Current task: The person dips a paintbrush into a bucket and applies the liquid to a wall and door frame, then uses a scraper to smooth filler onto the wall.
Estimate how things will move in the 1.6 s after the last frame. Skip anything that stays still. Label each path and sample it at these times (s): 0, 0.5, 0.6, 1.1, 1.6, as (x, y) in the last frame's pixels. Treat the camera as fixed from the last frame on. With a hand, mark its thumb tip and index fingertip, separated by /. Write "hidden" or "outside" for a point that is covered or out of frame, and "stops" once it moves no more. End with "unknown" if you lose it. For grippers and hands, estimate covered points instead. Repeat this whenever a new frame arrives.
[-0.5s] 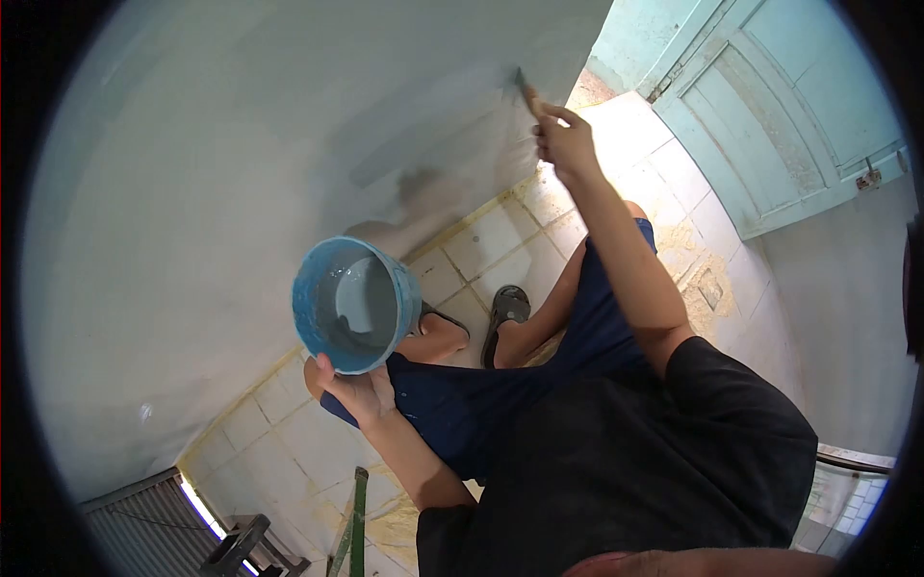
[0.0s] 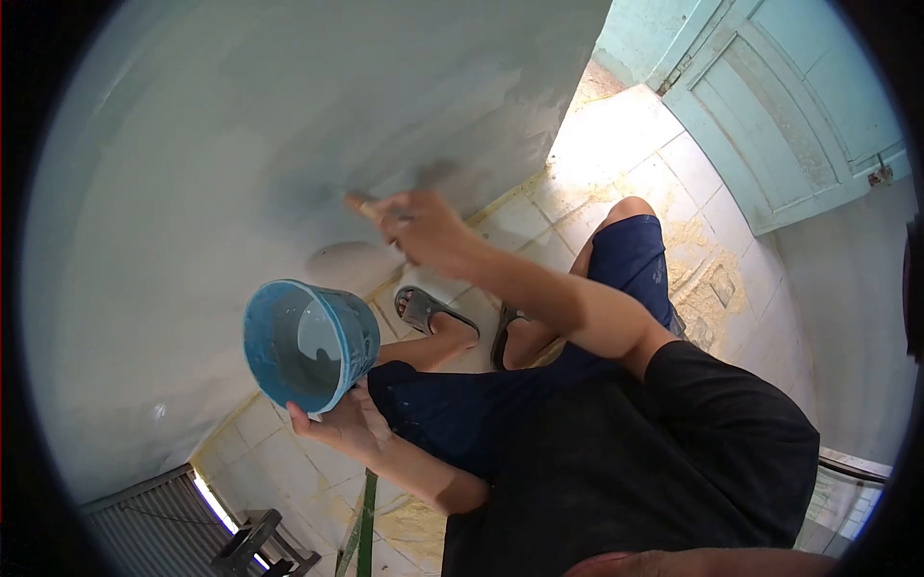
blue plastic bucket: (308, 343) (346, 318) (353, 314) (356, 317) (359, 321)
wooden-handled paintbrush: (358, 203) (550, 83) (551, 79) (340, 207) (556, 70)
left hand: (285, 408)/(295, 359) (309, 374)/(323, 332) (316, 369)/(331, 331) (322, 368)/(335, 332) (325, 372)/(338, 336)
right hand: (383, 216)/(378, 211) (555, 92)/(551, 91) (546, 94)/(547, 91) (366, 216)/(365, 213) (559, 83)/(558, 78)

